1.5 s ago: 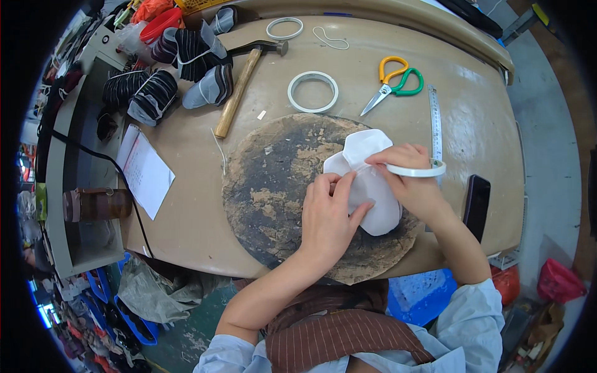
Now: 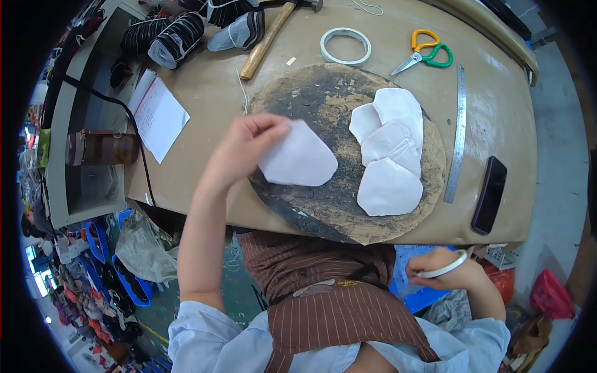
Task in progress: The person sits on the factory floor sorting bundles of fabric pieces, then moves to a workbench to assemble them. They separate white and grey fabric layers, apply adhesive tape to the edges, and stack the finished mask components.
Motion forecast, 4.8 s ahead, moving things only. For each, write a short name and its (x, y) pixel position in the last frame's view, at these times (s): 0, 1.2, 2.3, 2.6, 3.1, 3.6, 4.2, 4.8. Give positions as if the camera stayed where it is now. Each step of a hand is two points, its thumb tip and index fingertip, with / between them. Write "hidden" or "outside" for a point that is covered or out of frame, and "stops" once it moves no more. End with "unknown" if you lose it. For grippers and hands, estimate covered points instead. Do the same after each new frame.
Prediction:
white tape roll: (442, 264) (419, 205) (426, 173) (427, 205) (425, 230) (453, 236) (454, 228) (460, 242)
translucent backing film bunch: hidden hidden hidden (399, 227) (386, 256) (392, 237) (398, 260) (394, 262)
white fabric piece: (298, 157) (294, 142) hidden hidden hidden hidden hidden hidden
white fabric piece: (390, 188) (384, 198) (300, 141) (300, 141) (300, 141) (300, 141) hidden hidden
white fabric piece: (389, 145) (389, 145) (392, 162) (386, 195) (375, 232) (353, 183) (297, 135) (297, 135)
white fabric piece: (398, 108) (398, 108) (398, 108) (398, 108) (398, 108) (398, 108) (402, 125) (405, 152)
left hand: (284, 128)/(287, 119) (366, 201)/(354, 177) (384, 171)/(375, 155) (375, 184)/(385, 172) (364, 205)/(381, 199) (324, 148)/(325, 170) (386, 154)/(396, 138) (392, 158)/(401, 129)
right hand: (415, 278)/(414, 274) (385, 197)/(384, 185) (396, 152)/(397, 141) (391, 183)/(390, 174) (381, 212)/(383, 206) (407, 251)/(414, 247) (414, 239)/(412, 231) (422, 244)/(419, 238)

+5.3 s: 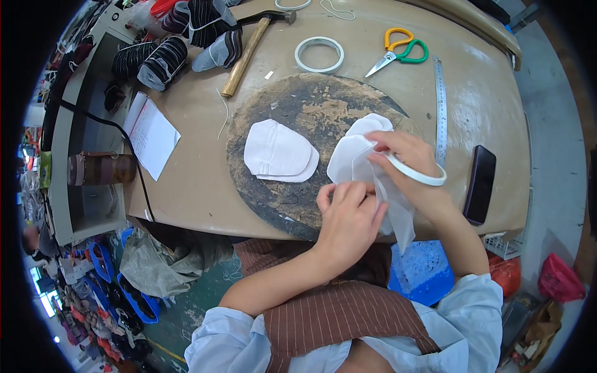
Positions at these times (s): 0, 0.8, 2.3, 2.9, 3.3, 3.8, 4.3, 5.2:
white tape roll: (415, 169) (439, 227) (434, 219) (435, 195) (405, 134) (457, 133) (420, 93) (416, 104)
translucent backing film bunch: (396, 207) (392, 237) (384, 251) (387, 235) (398, 185) (446, 202) (443, 172) (441, 191)
white fabric piece: (356, 166) (322, 178) (224, 130) (224, 130) (224, 130) (227, 121) (171, 131) hidden
white fabric piece: (351, 140) (351, 140) (282, 153) (264, 150) (264, 150) (264, 150) (264, 150) (289, 154)
white fabric piece: (371, 126) (371, 126) (371, 126) (371, 126) (365, 143) (377, 146) (377, 146) hidden
left hand: (381, 211)/(376, 203) (294, 154)/(300, 156) (257, 135)/(270, 142) (343, 173)/(332, 154) (374, 166)/(367, 158) (248, 112)/(227, 104) (199, 124)/(204, 108) (260, 155)/(267, 147)
right hand: (375, 156)/(371, 144) (401, 236)/(405, 231) (399, 244)/(411, 237) (396, 203)/(391, 185) (372, 126)/(373, 121) (427, 140)/(441, 146) (401, 117)/(415, 111) (284, 149)/(297, 111)

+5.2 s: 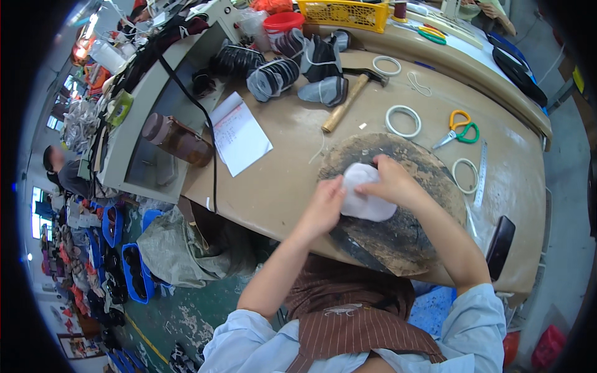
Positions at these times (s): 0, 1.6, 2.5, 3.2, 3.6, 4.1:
stack of grey fabric pieces: (323, 91) (382, 215) (412, 222) (403, 216) (420, 222) (411, 217)
rubber band: hidden (409, 190) (461, 209) (447, 198) stops
left hand: (343, 187)/(346, 182) (369, 220)/(367, 201) (406, 215)/(400, 201) (411, 213)/(396, 192) (411, 230)/(398, 193) (384, 210)/(384, 195)
right hand: (361, 188)/(375, 161) (429, 193)/(425, 166) (467, 211)/(464, 192) (406, 225)/(415, 212) (434, 221)/(429, 214) (436, 221)/(435, 217)

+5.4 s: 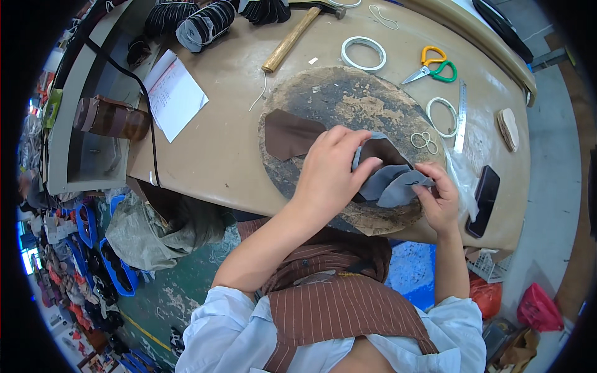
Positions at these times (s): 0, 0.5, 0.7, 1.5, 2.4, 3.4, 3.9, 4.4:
stack of grey fabric pieces: (387, 174) (384, 170) (384, 170) (374, 167) (352, 154) (352, 154) (359, 170) (415, 160)
small stack of grey fabric pieces: (399, 186) (444, 180) (427, 135) (408, 125) (408, 125) (415, 122) stops
brown fabric piece: (381, 152) (342, 150) (277, 139) (290, 135) (283, 135) hidden hidden hidden
brown fabric piece: hidden hidden hidden hidden (372, 196) (290, 132) (289, 120) (289, 120)
brown fabric piece: hidden hidden hidden hidden hidden hidden (330, 162) (347, 154)
left hand: (370, 160)/(367, 136) (317, 125)/(318, 119) (274, 111)/(272, 105) (294, 129)/(283, 110) (366, 190)/(381, 183) (265, 121)/(270, 111) (325, 171)/(322, 163) (310, 141)/(325, 144)
right hand: (415, 187)/(415, 177) (449, 173)/(447, 155) (434, 134)/(436, 118) (409, 169)/(404, 160) unknown

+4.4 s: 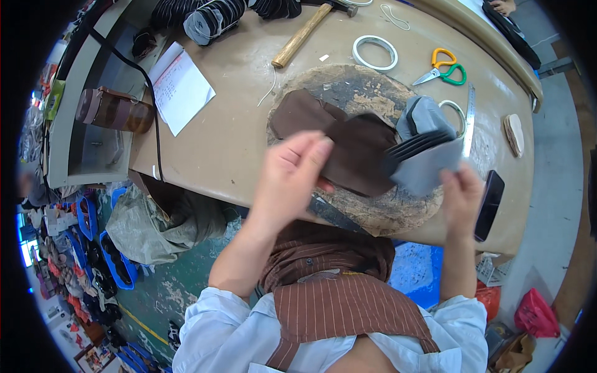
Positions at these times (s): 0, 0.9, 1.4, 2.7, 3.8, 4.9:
white tape roll: (451, 118) (451, 118) (451, 118) (451, 118) (428, 170) (454, 222)
translucent backing film bunch: (469, 190) (469, 190) (469, 190) (469, 190) (386, 233) (392, 245)
stack of grey fabric pieces: (424, 163) (430, 126) (374, 175) (383, 188) (378, 172) (394, 183)
brown fabric piece: (359, 155) (299, 125) hidden hidden hidden hidden
black fabric piece: hidden hidden hidden hidden (379, 179) (348, 167)
left hand: (323, 139)/(336, 143) (270, 124)/(261, 114) (372, 156)/(375, 144) (374, 183)/(376, 164) (372, 177)/(375, 174) (329, 139)/(332, 146)
right hand: (442, 170)/(441, 156) (313, 129)/(323, 103) (415, 201)/(417, 181) (408, 181)/(407, 169) (395, 191)/(390, 188) (408, 233)/(416, 231)

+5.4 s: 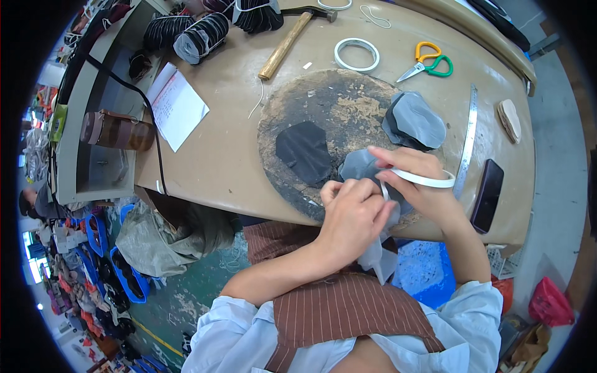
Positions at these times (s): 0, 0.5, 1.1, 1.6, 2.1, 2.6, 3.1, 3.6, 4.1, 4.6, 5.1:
white tape roll: (424, 177) (411, 190) (428, 227) (440, 211) (400, 200) (400, 237) (417, 185) (407, 209) (470, 152) (446, 190) (415, 178)
translucent backing film bunch: (381, 250) (400, 229) (367, 237) (402, 241) (380, 230) (356, 232) (384, 247) (375, 237) (431, 227) (426, 219) (395, 231)
small stack of grey fabric pieces: (414, 121) (414, 121) (414, 121) (414, 121) (414, 121) (414, 121) (414, 121) (414, 121) (411, 120) (392, 144) (394, 136)
black fabric piece: hidden (370, 171) (371, 181) (334, 163) (298, 148) (298, 148) hidden hidden hidden hidden hidden
black fabric piece: hidden hidden hidden hidden (359, 170) (343, 192) (292, 147) (292, 147) hidden hidden hidden
black fabric piece: hidden hidden hidden hidden hidden hidden hidden (362, 175) (286, 147) stops
left hand: (390, 215)/(380, 212) (379, 220)/(374, 198) (354, 168)/(361, 170) (331, 160)/(325, 151) (365, 220)/(359, 186) (314, 177)/(313, 167) (376, 221)/(367, 208) (362, 189)/(346, 170) (276, 126)/(264, 114) (377, 194)/(378, 173) (381, 183)/(369, 172)
right hand: (383, 179)/(378, 162) (379, 183)/(379, 176) (389, 218)/(406, 218) (400, 213)/(394, 198) (367, 184)/(370, 180) (363, 242)/(369, 240) (375, 181)/(367, 167) (378, 193)/(382, 189) (430, 153)/(443, 158) (405, 182)/(409, 175) (384, 164)/(385, 156)

